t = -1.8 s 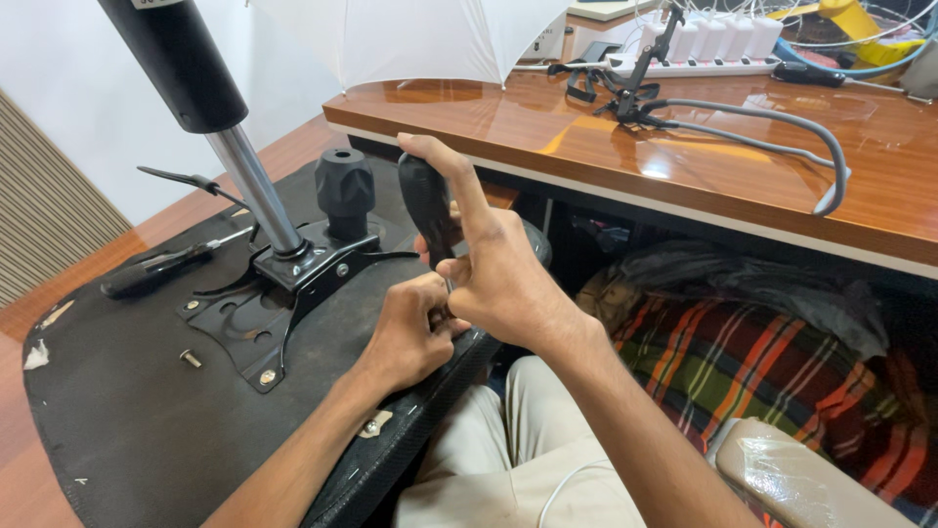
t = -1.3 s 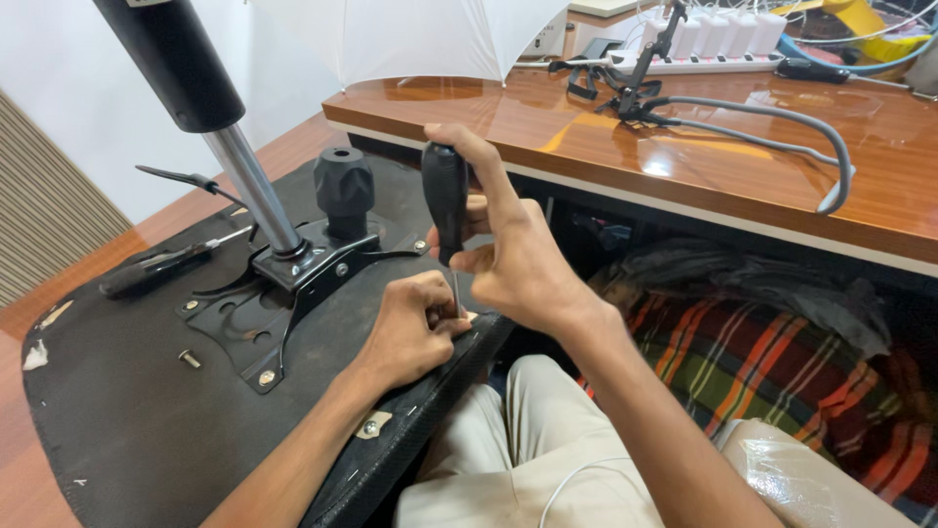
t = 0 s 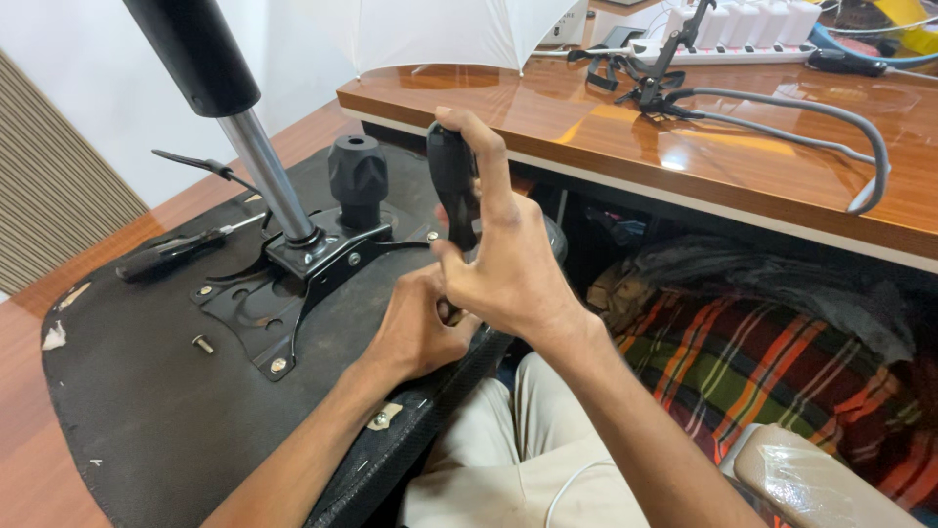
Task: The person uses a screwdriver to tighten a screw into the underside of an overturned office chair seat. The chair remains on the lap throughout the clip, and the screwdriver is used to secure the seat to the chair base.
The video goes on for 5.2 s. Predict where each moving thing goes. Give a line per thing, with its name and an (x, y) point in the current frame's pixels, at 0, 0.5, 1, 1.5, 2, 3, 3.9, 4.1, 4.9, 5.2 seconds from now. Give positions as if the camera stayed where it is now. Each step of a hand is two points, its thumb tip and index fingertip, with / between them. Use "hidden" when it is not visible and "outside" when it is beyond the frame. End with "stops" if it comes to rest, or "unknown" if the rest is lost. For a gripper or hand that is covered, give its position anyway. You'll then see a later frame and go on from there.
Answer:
black-handled screwdriver: (457, 205) (438, 205) (437, 207) (463, 205) (450, 206) (452, 216) (461, 206) (456, 208) (438, 215) (455, 206)
right hand: (444, 241)/(452, 110) (428, 258)/(422, 116) (431, 265)/(421, 119) (445, 251)/(466, 112) (440, 255)/(434, 112) (438, 265)/(419, 121) (459, 244)/(443, 109) (444, 254)/(436, 107) (442, 263)/(421, 124) (456, 247)/(449, 107)

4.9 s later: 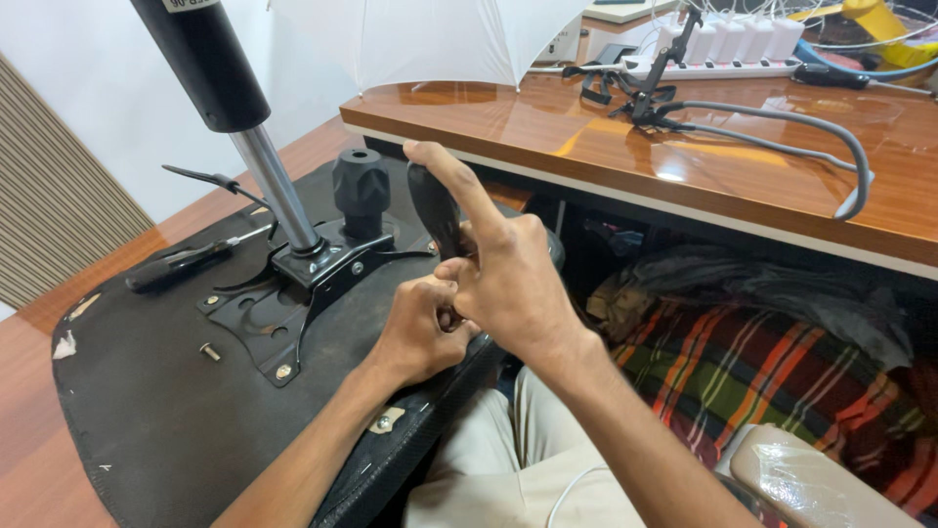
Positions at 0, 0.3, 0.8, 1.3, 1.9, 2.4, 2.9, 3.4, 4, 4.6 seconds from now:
black-handled screwdriver: (441, 224) (457, 216) (446, 215) (450, 210) (445, 217) (486, 167) (564, 204) (573, 229) (550, 298) (556, 250)
black office chair seat with gas lift: (298, 318) (298, 318) (298, 318) (298, 318) (298, 318) (298, 318) (323, 316) (314, 307) (312, 309) (301, 310)
left hand: (475, 322)/(461, 321) (468, 316)/(452, 318) (480, 319)/(465, 318) (475, 318)/(466, 312) (467, 316)/(457, 315) (481, 322)/(475, 311) (308, 421)/(215, 384) (215, 431)/(90, 434) (140, 387)/(56, 375) (145, 422)/(118, 425)
right hand: (445, 270)/(426, 139) (458, 255)/(452, 123) (430, 238)/(418, 119) (452, 239)/(443, 120) (429, 239)/(444, 130) (482, 202)/(505, 108) (531, 227)/(569, 226) (539, 246)/(581, 265) (525, 325)/(572, 346) (523, 274)/(554, 273)

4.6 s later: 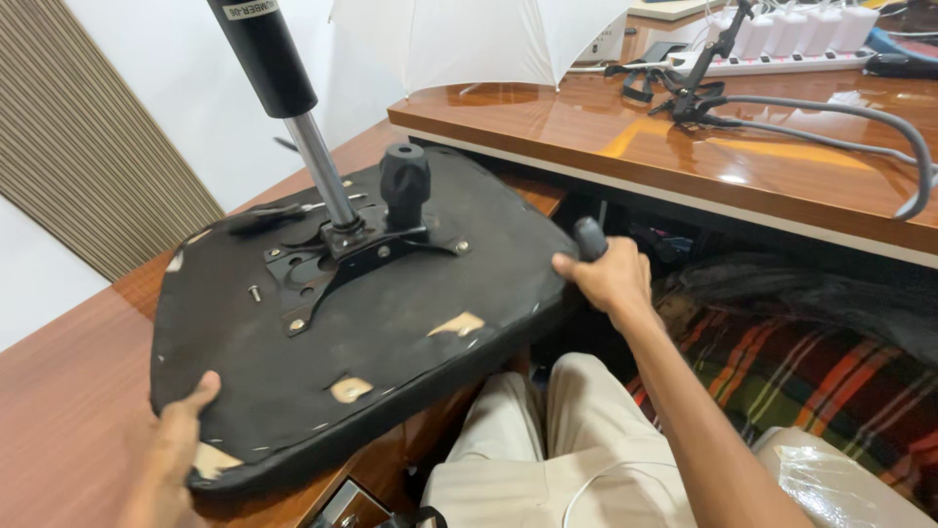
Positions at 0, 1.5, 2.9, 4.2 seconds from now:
black-handled screwdriver: (589, 241) (534, 256) (498, 169) (481, 168)
left hand: (216, 381)/(194, 383) (212, 375)/(181, 378) (492, 291)/(492, 276) (498, 294)/(501, 281)
right hand: (555, 263)/(588, 265) (512, 278)/(539, 286) (464, 160)/(483, 156) (454, 167)/(461, 97)

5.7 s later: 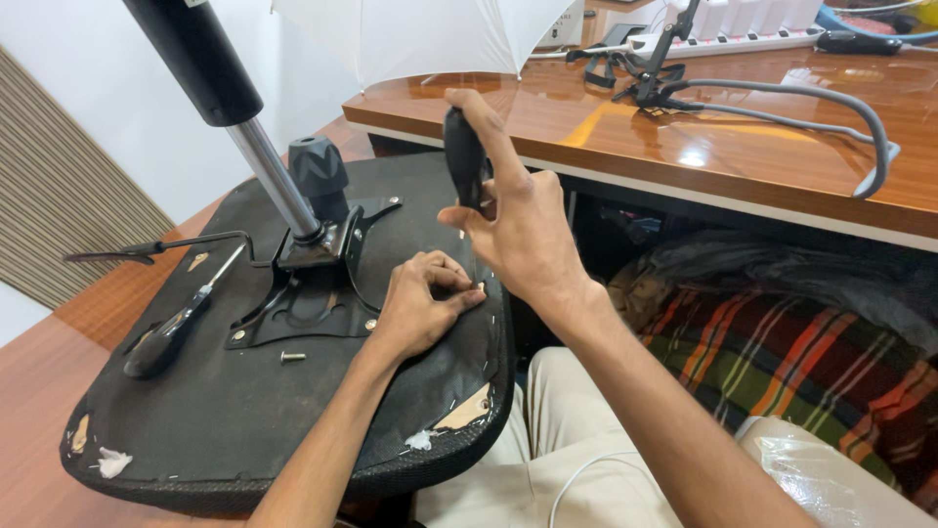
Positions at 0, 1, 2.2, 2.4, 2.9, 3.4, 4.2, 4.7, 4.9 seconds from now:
black-handled screwdriver: (467, 179) (442, 186) (458, 180) (449, 185) (449, 181) (432, 187) (451, 187) (438, 188) (447, 178)
right hand: (445, 214)/(464, 95) (445, 222)/(417, 103) (448, 222)/(454, 87) (447, 224)/(431, 94) (459, 219)/(425, 94) (440, 235)/(404, 106) (452, 230)/(439, 101) (431, 235)/(421, 112) (444, 216)/(430, 95)

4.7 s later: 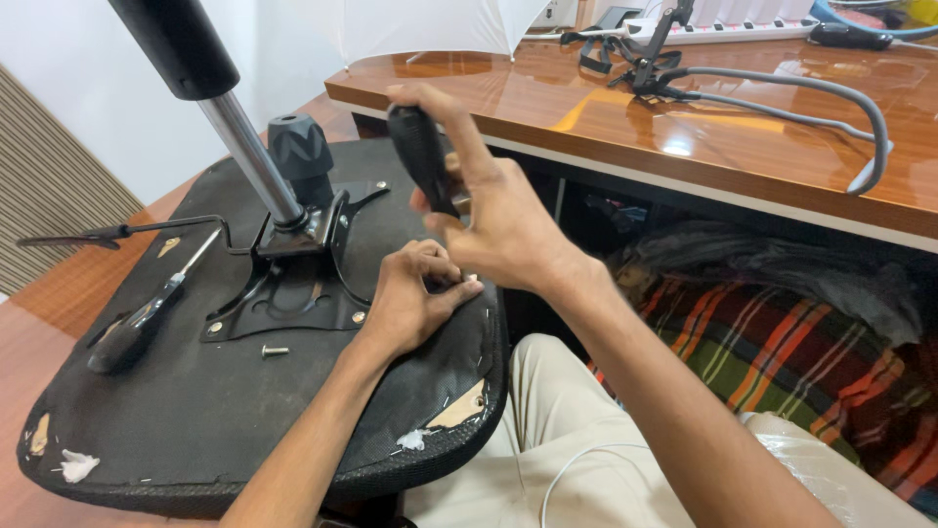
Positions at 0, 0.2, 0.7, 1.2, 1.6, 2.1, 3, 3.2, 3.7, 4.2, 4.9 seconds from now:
right hand: (422, 226)/(412, 92) (436, 205)/(421, 74) (426, 232)/(393, 101) (443, 203)/(429, 70) (447, 216)/(407, 77) (431, 211)/(417, 76) (441, 214)/(428, 81) (451, 214)/(421, 82) (437, 217)/(433, 75) (461, 215)/(410, 83) (414, 214)/(417, 88)

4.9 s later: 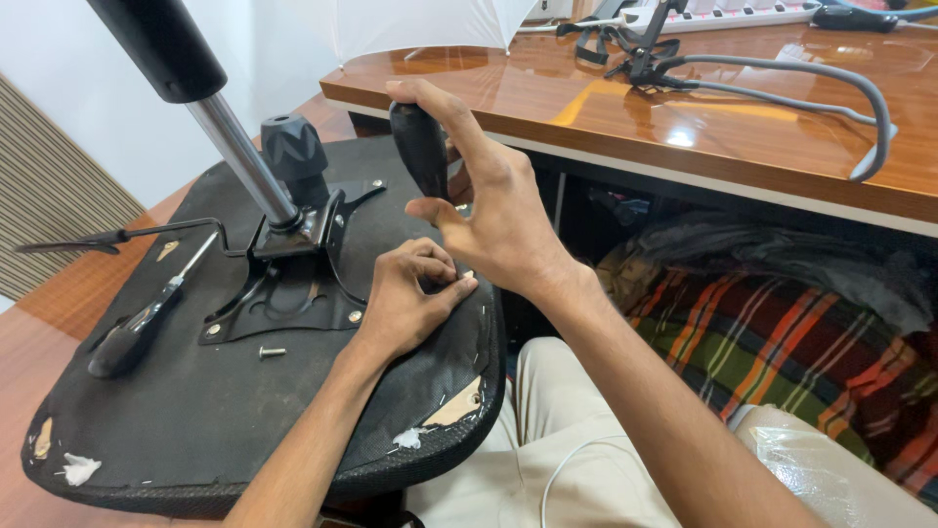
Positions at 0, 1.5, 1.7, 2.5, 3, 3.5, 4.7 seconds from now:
right hand: (408, 214)/(406, 87) (432, 206)/(420, 82) (430, 208)/(437, 74) (411, 200)/(400, 77) (440, 194)/(413, 80) (419, 202)/(408, 75) (423, 217)/(393, 86)

